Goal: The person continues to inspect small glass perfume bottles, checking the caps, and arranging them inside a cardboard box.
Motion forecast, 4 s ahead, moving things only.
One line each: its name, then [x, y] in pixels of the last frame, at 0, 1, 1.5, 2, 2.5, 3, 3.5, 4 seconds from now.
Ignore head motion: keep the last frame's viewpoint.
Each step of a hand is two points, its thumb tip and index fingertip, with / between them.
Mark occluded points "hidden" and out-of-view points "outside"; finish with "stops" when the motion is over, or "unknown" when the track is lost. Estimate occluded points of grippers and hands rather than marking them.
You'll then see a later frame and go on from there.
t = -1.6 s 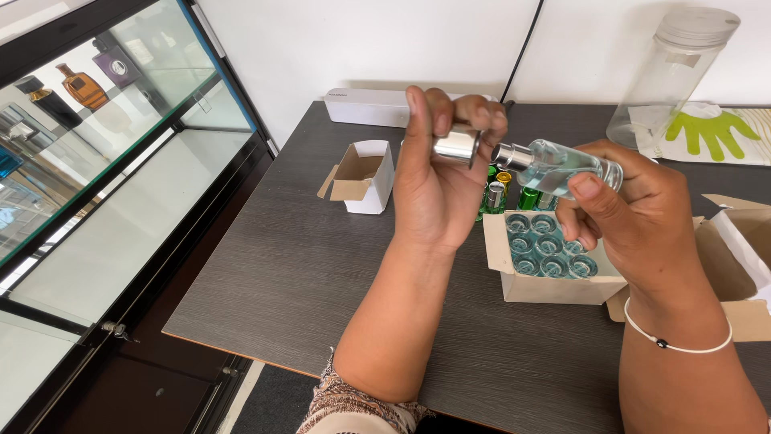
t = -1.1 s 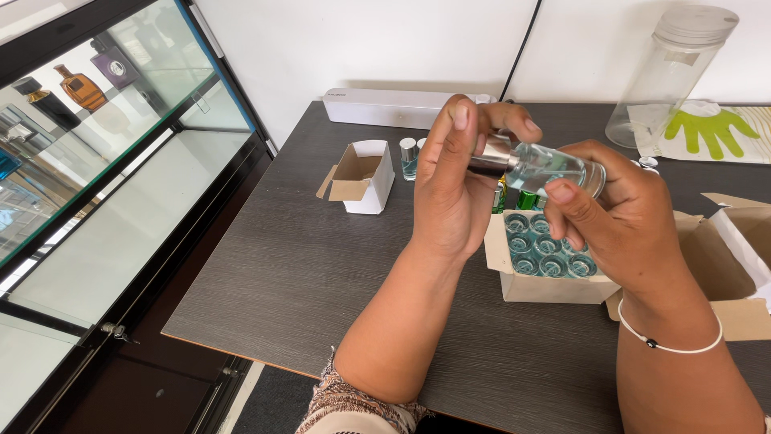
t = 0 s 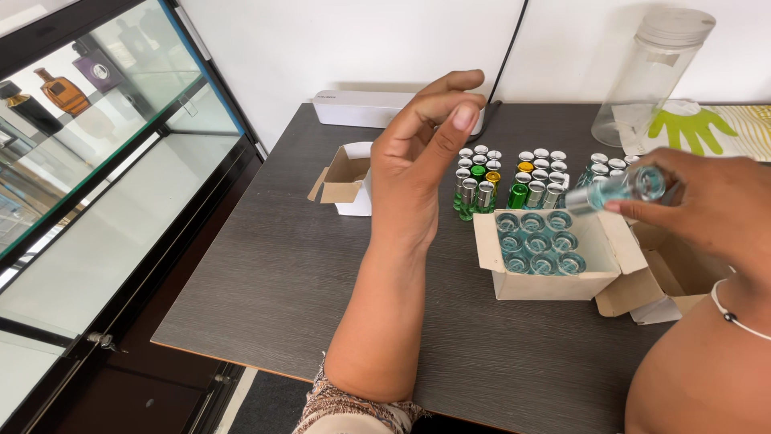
clear glass perfume bottle: [629, 188] [601, 205] [588, 209] [585, 213] stops
silver bottle cap: [583, 200] [593, 234] [584, 237] hidden hidden hidden hidden hidden
clear glass perfume bottle: [402, 166] [402, 166] [402, 166] [402, 166] [402, 166] [408, 159] [412, 154] [416, 150]
left hand: [469, 114]/[479, 103] [439, 107]/[456, 107] [438, 109]/[458, 110] [431, 104]/[454, 108] [391, 98]/[408, 110] [422, 159]/[415, 139] [428, 159]/[415, 155] [431, 143]/[412, 136]
right hand: [609, 203]/[635, 183] [597, 219]/[607, 192] [585, 223]/[587, 197] [588, 229]/[588, 203] [575, 235]/[567, 187] [576, 235]/[567, 188] [573, 214]/[576, 163] [552, 230]/[549, 184]

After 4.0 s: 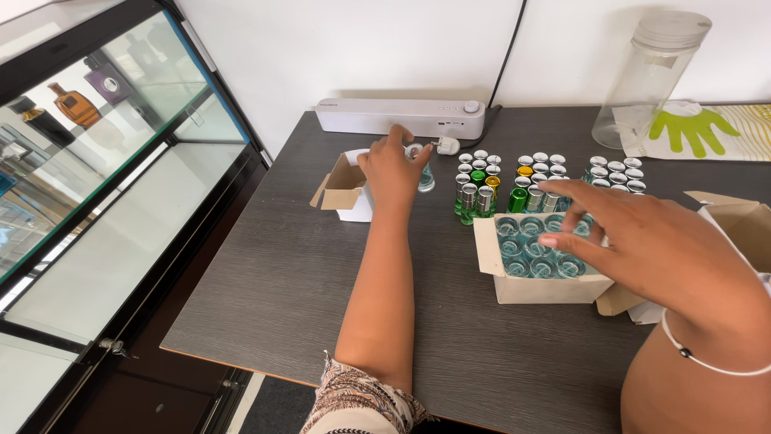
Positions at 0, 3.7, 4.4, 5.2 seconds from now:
clear glass perfume bottle: [412, 159] [546, 199] [540, 210] [534, 192]
right hand: [546, 236]/[544, 190] [516, 207]/[542, 196] [513, 215]/[542, 203] [511, 197]/[527, 166]

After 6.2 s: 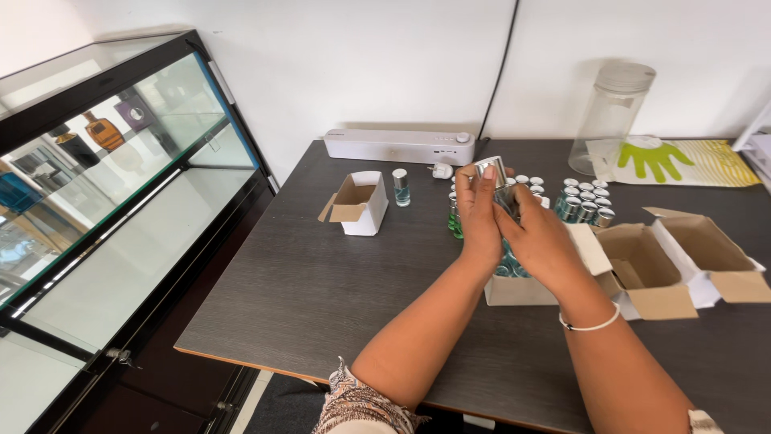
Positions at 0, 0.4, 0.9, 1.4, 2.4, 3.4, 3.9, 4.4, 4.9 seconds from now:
clear glass perfume bottle: [504, 200] [498, 241] [501, 250] stops
silver bottle cap: [492, 171] [486, 211] [489, 220] [485, 225] [490, 222] [490, 223] [481, 227] stops
left hand: [492, 170]/[492, 174] [478, 212]/[482, 220] [475, 217]/[483, 237] [486, 228]/[484, 230] [492, 226]/[483, 207] [484, 224]/[487, 230] [479, 223]/[482, 212] [476, 225]/[472, 198] [489, 230]/[456, 197]
right hand: [492, 209]/[509, 208] [495, 250]/[493, 246] [499, 263]/[501, 249] [497, 266]/[501, 249] [505, 263]/[504, 249] [507, 263]/[502, 250] [502, 267]/[501, 252] [505, 265]/[501, 254] [510, 261]/[499, 251]

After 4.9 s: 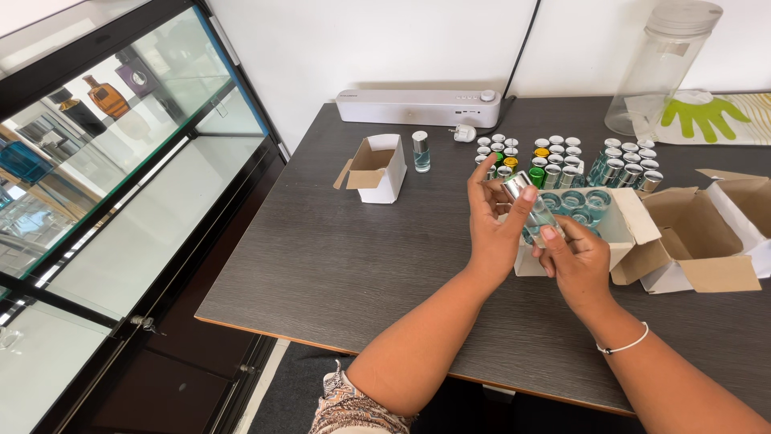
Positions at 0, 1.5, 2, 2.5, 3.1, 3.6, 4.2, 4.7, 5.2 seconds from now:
left hand: [528, 193]/[490, 157] [524, 193]/[495, 157] [515, 192]/[490, 154] [527, 192]/[497, 157] [513, 192]/[501, 159] [531, 192]/[504, 161] [518, 191]/[507, 156] [528, 190]/[494, 158] [527, 187]/[497, 161]

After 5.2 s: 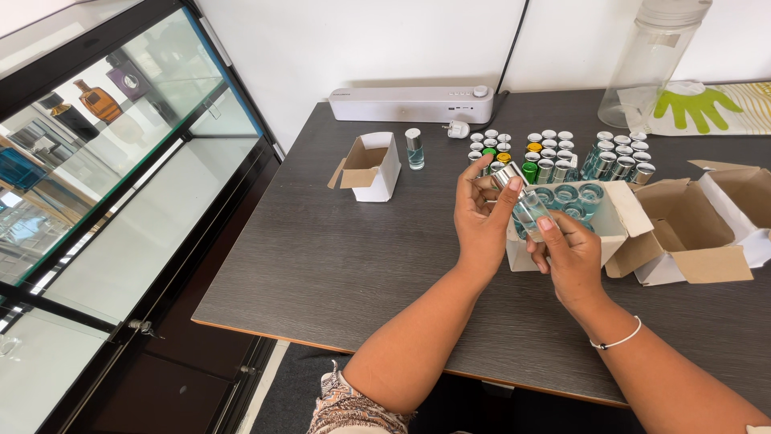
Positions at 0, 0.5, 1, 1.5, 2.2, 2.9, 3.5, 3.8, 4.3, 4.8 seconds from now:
clear glass perfume bottle: [530, 211] [533, 212] [528, 214] [540, 209] [553, 215] [542, 205] [547, 213] [553, 208] stops
silver bottle cap: [508, 180] [512, 177] [482, 173] [505, 223] [516, 230] [505, 223] [497, 217] [492, 214] [512, 229] [518, 227]
left hand: [516, 183]/[487, 158] [505, 182]/[487, 154] [468, 180]/[476, 156] [504, 174]/[518, 175] [539, 191]/[544, 183] [525, 178]/[521, 179] [532, 184]/[529, 178] [483, 168]/[494, 173] [498, 177]/[510, 181] [535, 186]/[533, 182]
right hand: [544, 218]/[527, 213] [547, 216]/[526, 213] [542, 218]/[523, 213] [553, 214]/[535, 207] [582, 205]/[538, 239] [535, 219]/[541, 204] [573, 206]/[528, 239] [581, 200]/[533, 228] [578, 202]/[535, 222] [583, 202]/[538, 232]

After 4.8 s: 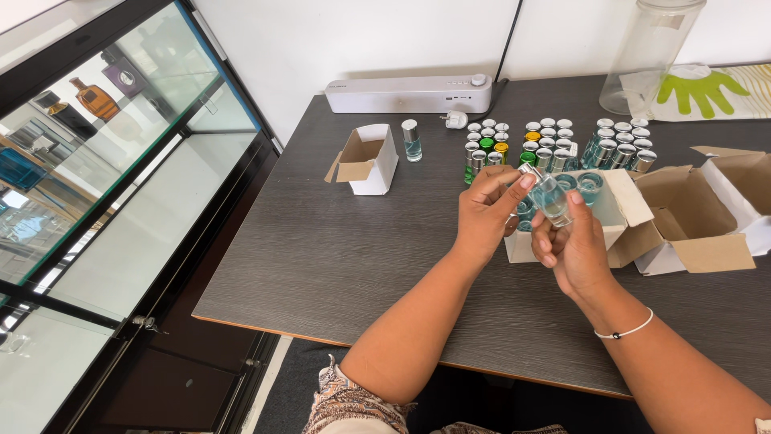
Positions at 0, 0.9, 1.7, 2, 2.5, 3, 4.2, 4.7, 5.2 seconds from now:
clear glass perfume bottle: [549, 198] [540, 193] [536, 201] [532, 198] [536, 198] [555, 195] [541, 197] [565, 197] [568, 205]
silver bottle cap: [512, 217] [505, 218] [504, 217] [503, 216] [505, 216] [516, 227] [508, 215] [513, 228] [518, 243]
left hand: [529, 175]/[527, 171] [515, 174]/[511, 170] [525, 176]/[520, 175] [512, 167]/[512, 173] [518, 172]/[521, 171] [540, 186]/[536, 171] [524, 173]/[524, 166] [540, 192]/[547, 173] [542, 208]/[561, 180]
right hand: [579, 191]/[534, 222] [542, 207]/[548, 191] [566, 193]/[533, 193] [530, 217]/[536, 189] [554, 202]/[528, 209] [588, 187]/[536, 210] [575, 191]/[532, 221] [592, 182]/[559, 231] [591, 184]/[564, 235]

